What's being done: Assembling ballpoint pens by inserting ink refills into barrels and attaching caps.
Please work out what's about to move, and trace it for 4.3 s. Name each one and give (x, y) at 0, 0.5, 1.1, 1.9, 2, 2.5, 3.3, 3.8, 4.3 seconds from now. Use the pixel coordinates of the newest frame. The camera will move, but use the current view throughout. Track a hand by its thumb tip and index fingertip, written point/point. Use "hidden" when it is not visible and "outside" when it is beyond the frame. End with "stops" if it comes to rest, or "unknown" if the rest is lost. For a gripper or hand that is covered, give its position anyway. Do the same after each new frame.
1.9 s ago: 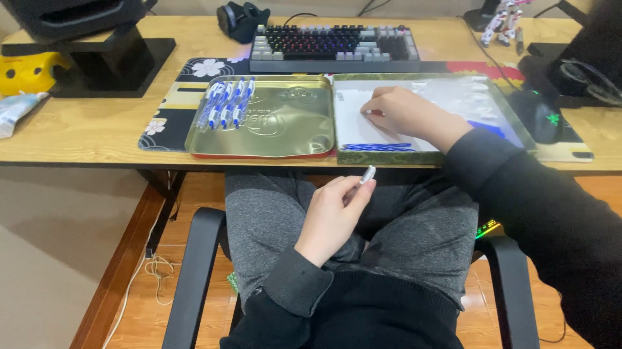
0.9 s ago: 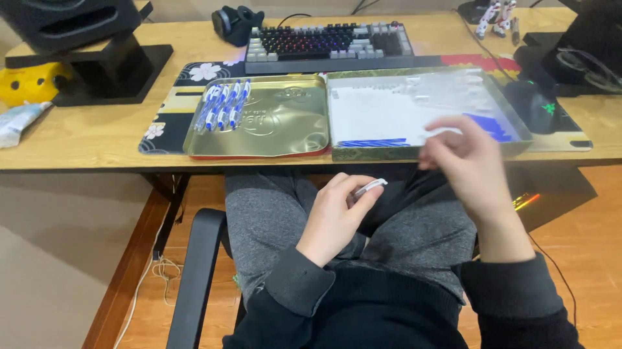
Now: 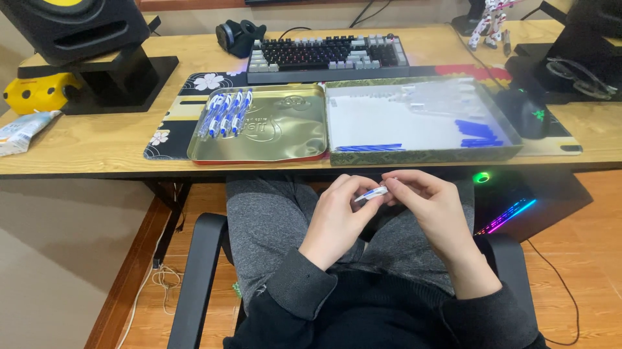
right hand: (388, 182)/(384, 174) (388, 184)/(384, 173) (390, 182)/(380, 176) (388, 184)/(380, 179) (387, 185)/(380, 179) (387, 186)/(383, 179) (420, 139)/(415, 143) (449, 143)/(448, 148) (466, 143)/(467, 150)

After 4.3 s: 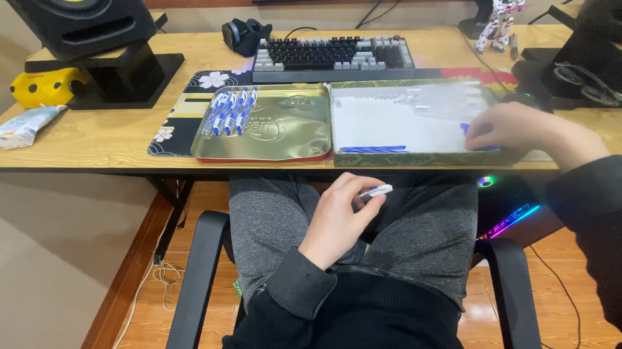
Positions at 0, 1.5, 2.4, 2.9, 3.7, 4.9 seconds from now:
clear pen barrel with white clip: (373, 192) (370, 193) (366, 190) (358, 188) (360, 193) (352, 187)
thin blue ink refill: hidden (373, 150) (382, 109) (401, 132) (407, 149) (400, 159)
left hand: (381, 198)/(385, 188) (378, 199)/(378, 183) (376, 196)/(375, 178) (373, 187)/(375, 169) (377, 190)/(375, 178) (370, 182)/(367, 172)
right hand: (471, 146)/(471, 153) (367, 148)/(369, 148) (388, 113)/(379, 113) (392, 137)/(382, 133) (404, 147)/(402, 133) (408, 153)/(399, 145)

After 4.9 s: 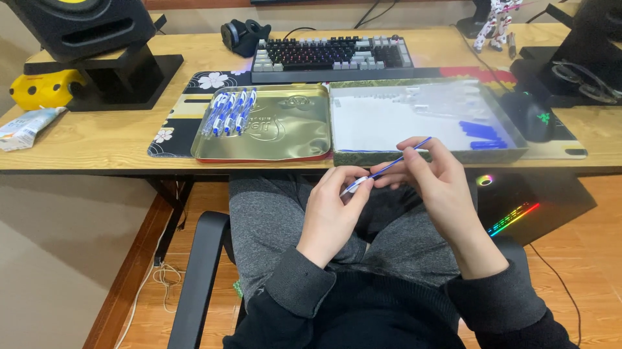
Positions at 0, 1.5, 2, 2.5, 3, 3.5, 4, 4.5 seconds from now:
clear pen barrel with white clip: (352, 187) (348, 187) (349, 188) (360, 191) (364, 195) (361, 194) (360, 196) (353, 190)
blue pen plunger cap: hidden hidden (481, 146) (426, 150) (397, 171) (395, 171) (393, 172) (389, 172)
left hand: (370, 182)/(367, 172) (365, 180)/(369, 180) (366, 181)/(369, 181) (375, 190)/(380, 186) (384, 193)/(386, 182) (383, 186)/(383, 177) (382, 187)/(382, 178) (375, 180)/(376, 173)
right hand: (407, 153)/(398, 145) (464, 145)/(467, 156) (478, 140)/(490, 148) (425, 136)/(425, 136) (402, 162)/(402, 149) (401, 163)/(401, 151) (401, 164)/(401, 152) (398, 169)/(395, 158)

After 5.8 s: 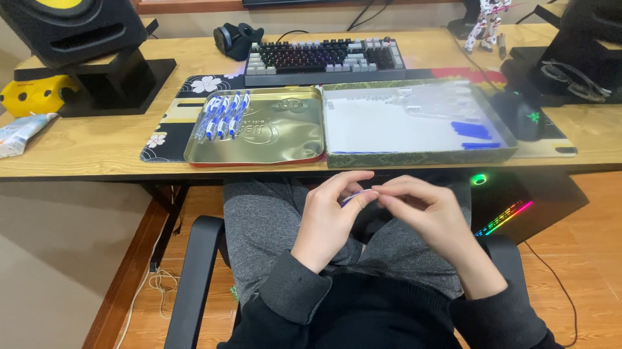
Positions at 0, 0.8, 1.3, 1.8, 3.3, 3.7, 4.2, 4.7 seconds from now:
clear pen barrel with white clip: (354, 197) (372, 190) (371, 198) (368, 192) (361, 188) (359, 183) (281, 106) (270, 112)
blue pen plunger cap: hidden (403, 179) (404, 181) (406, 182) (393, 172) (389, 165) (298, 87) (263, 110)
left hand: (373, 190)/(370, 172) (377, 196)/(375, 184) (379, 203)/(377, 193) (378, 198)/(375, 188) (370, 191)/(369, 183) (366, 185)/(364, 176) (286, 116)/(287, 105) (277, 116)/(277, 111)
right hand: (382, 201)/(374, 192) (412, 181)/(389, 170) (409, 183)/(382, 188) (427, 171)/(385, 173) (423, 171)/(391, 164) (417, 177)/(393, 165) (415, 179)/(395, 169) (413, 180)/(393, 170)

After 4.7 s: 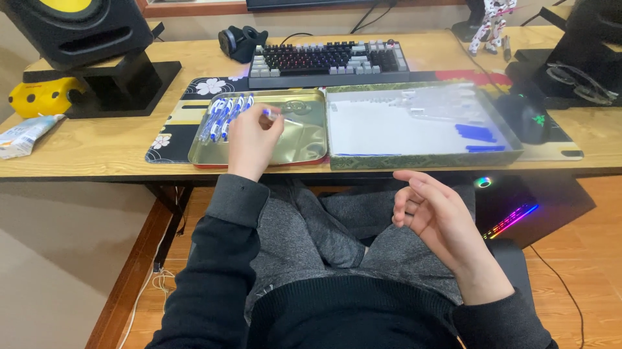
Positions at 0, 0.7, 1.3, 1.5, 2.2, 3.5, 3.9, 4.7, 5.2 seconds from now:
clear pen barrel with white clip: (272, 115) (276, 124) (251, 108) (252, 107) (241, 119) stops
blue pen plunger cap: (266, 112) hidden hidden hidden hidden (244, 135) stops
clear pen barrel with white clip: hidden hidden hidden hidden hidden (421, 109) (354, 141) (304, 170) (343, 188)
left hand: (280, 118)/(280, 114) (265, 136)/(267, 135) (255, 128)/(249, 131) (255, 126)/(247, 129) (282, 125)/(268, 118) (362, 188)/(365, 184) (335, 164)/(346, 150) (328, 164)/(326, 151) (333, 162)/(343, 173)
right hand: (416, 183)/(395, 174) (414, 185)/(393, 175) (413, 185)/(393, 179) (415, 184)/(395, 179) (404, 112)/(393, 111) (425, 112)/(424, 111) (351, 100)/(345, 90) (338, 150)/(339, 147) (336, 154)/(338, 153)

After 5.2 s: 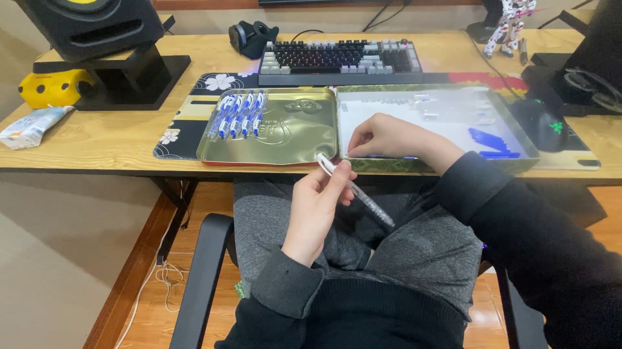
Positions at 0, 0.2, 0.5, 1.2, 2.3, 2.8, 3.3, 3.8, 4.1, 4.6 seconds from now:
clear pen barrel with white clip: (356, 190) (352, 192) (350, 198) (351, 201) (344, 197) (343, 196) (350, 201) (354, 190) (354, 187) (349, 182)
left hand: (346, 164)/(356, 175) (348, 165)/(358, 177) (355, 170)/(363, 184) (353, 170)/(366, 186) (351, 170)/(362, 183) (349, 170)/(361, 183) (361, 178)/(371, 188) (367, 183)/(374, 175) (367, 179)/(369, 166) (363, 177)/(363, 164)
right hand: (348, 155)/(349, 154) (348, 154)/(350, 153) (349, 155)/(353, 155) (359, 159)/(356, 159) (371, 119)/(371, 114) (377, 115)/(384, 122) (375, 121)/(378, 124) (378, 137)/(373, 128) (373, 162)/(370, 149) (369, 160)/(367, 149)

